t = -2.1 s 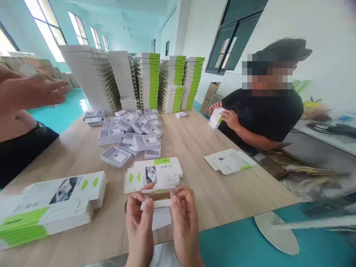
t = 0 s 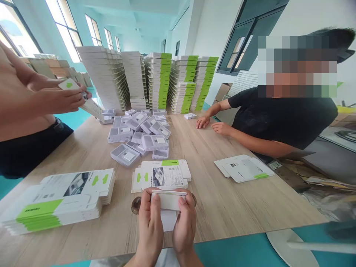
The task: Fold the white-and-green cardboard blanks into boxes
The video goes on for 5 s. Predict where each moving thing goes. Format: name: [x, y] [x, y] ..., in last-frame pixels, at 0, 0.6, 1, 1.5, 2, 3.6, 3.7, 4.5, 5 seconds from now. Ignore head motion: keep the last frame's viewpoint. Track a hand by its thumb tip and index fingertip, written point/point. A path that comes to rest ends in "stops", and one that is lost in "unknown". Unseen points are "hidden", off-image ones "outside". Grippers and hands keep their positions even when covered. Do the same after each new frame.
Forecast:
white-and-green cardboard box: [169, 206] [165, 203] [156, 206] [170, 213] [167, 220] [210, 173] stops
white-and-green cardboard box: [160, 176] [160, 176] [160, 176] [160, 176] [160, 176] [159, 206] [163, 212] [160, 245] [155, 233]
left hand: [157, 191]/[160, 195] [160, 202]/[156, 192] [153, 187]/[150, 184] [163, 191]/[167, 189] [156, 185]/[150, 177] [152, 201]/[154, 198] [154, 202]/[157, 201] unknown
right hand: [180, 194]/[171, 193] [178, 186]/[170, 193] [166, 202]/[163, 192] [180, 207]/[176, 197] [177, 216]/[171, 199] [163, 227]/[158, 213] [175, 215]/[170, 203] [168, 200]/[174, 207] [170, 195]/[177, 167]

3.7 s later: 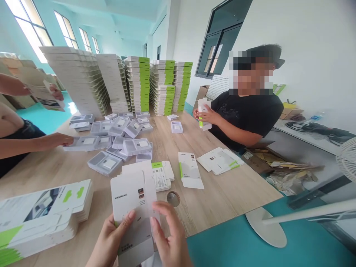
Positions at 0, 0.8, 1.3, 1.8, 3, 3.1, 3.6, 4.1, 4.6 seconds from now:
white-and-green cardboard box: [135, 215] [131, 240] [132, 227] [140, 210] [148, 215] [148, 211] [133, 221] [139, 215] [138, 219]
right hand: [157, 217]/[151, 206] [147, 203]/[153, 209] [147, 197]/[157, 168] [148, 200]/[144, 197] [172, 216]/[168, 204] [180, 207]/[169, 204] [161, 199]/[139, 202] [157, 190]/[136, 205] [144, 212]/[135, 198]

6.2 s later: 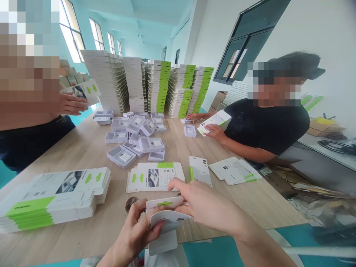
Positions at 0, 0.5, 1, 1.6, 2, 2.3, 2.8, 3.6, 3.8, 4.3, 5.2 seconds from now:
white-and-green cardboard box: [166, 217] [164, 218] [169, 220] [173, 220] [169, 223] [164, 236] [161, 229] [159, 206] [157, 203] [149, 195] [156, 200]
left hand: [153, 219]/[161, 207] [156, 219]/[164, 202] [157, 226]/[178, 201] [153, 226]/[182, 200] [158, 217]/[168, 197] [160, 216]/[162, 204] [140, 213]/[155, 208] [145, 195]/[151, 198] [143, 194]/[144, 206] [140, 183]/[138, 194] [142, 195]/[147, 190]
right hand: [177, 208]/[172, 200] [169, 207]/[182, 203] [172, 211]/[178, 213] [183, 203]/[182, 206] [192, 207]/[172, 204] [179, 207]/[170, 216] [179, 203]/[161, 199] [174, 204]/[166, 213] [174, 199]/[177, 206] [167, 199]/[166, 195] [165, 193]/[161, 183]

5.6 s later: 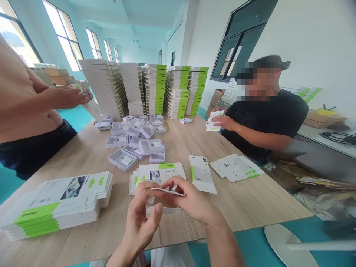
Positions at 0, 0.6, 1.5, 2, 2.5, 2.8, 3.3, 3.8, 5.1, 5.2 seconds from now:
white-and-green cardboard box: [165, 200] [160, 191] [151, 189] [152, 190] [151, 186] [155, 191] [161, 193] [152, 204] [201, 170] [201, 171]
left hand: [160, 202]/[166, 194] [154, 193]/[163, 179] [144, 181]/[141, 188] [141, 181]/[138, 180] [141, 180]/[140, 177] [142, 182]/[147, 179] [148, 184]/[156, 179] [148, 178]/[142, 174] [149, 194]/[153, 179] [147, 192]/[151, 180]
right hand: [163, 195]/[163, 192] [176, 179]/[172, 181] [162, 186]/[158, 184] [163, 186]/[156, 185] [163, 180]/[156, 179] [165, 186]/[161, 181] [176, 185]/[165, 187] [166, 183]/[160, 171] [213, 173]/[206, 177] [215, 171]/[212, 174]

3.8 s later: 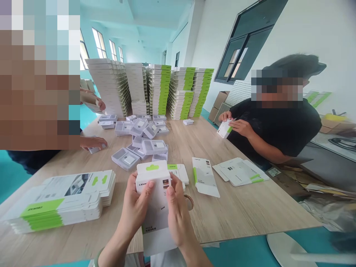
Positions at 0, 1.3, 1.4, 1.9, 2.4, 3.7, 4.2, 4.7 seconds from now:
white-and-green cardboard box: [156, 204] [205, 171] [206, 172] [206, 165] [213, 125] stops
white-and-green cardboard box: [178, 175] [161, 179] [161, 179] [154, 188] [157, 200] [151, 211] [159, 216] [161, 213]
left hand: [152, 177]/[145, 173] [151, 193]/[156, 179] [149, 191]/[153, 179] [137, 201]/[145, 192] [138, 213]/[146, 207] [137, 206]/[152, 185] [156, 204]/[158, 195] [156, 200]/[152, 199]
right hand: [170, 183]/[164, 171] [217, 175]/[209, 179] [219, 172]/[215, 176] [198, 180]/[198, 172] [181, 189]/[181, 186] [163, 235]/[163, 229] [177, 194]/[172, 185] [168, 197]/[162, 195]

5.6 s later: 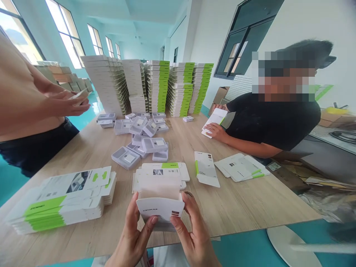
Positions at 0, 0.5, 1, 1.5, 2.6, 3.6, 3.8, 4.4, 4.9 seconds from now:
white-and-green cardboard box: [160, 205] [165, 218] [167, 204] [170, 216] [166, 199] [170, 207] [164, 212] [161, 227] [169, 232]
left hand: [147, 219]/[137, 193] [147, 220]/[155, 218] [157, 212]/[155, 201] [158, 227]/[160, 216] [147, 203]/[148, 191] [175, 238]/[153, 184] [166, 239]/[162, 201] [165, 239]/[162, 229] [170, 245]/[163, 222]
right hand: [175, 216]/[175, 194] [182, 224]/[170, 211] [188, 214]/[169, 209] [170, 208]/[165, 190] [187, 204]/[178, 205] [169, 221]/[184, 187] [193, 225]/[201, 182] [177, 210]/[153, 210] [179, 235]/[159, 217]

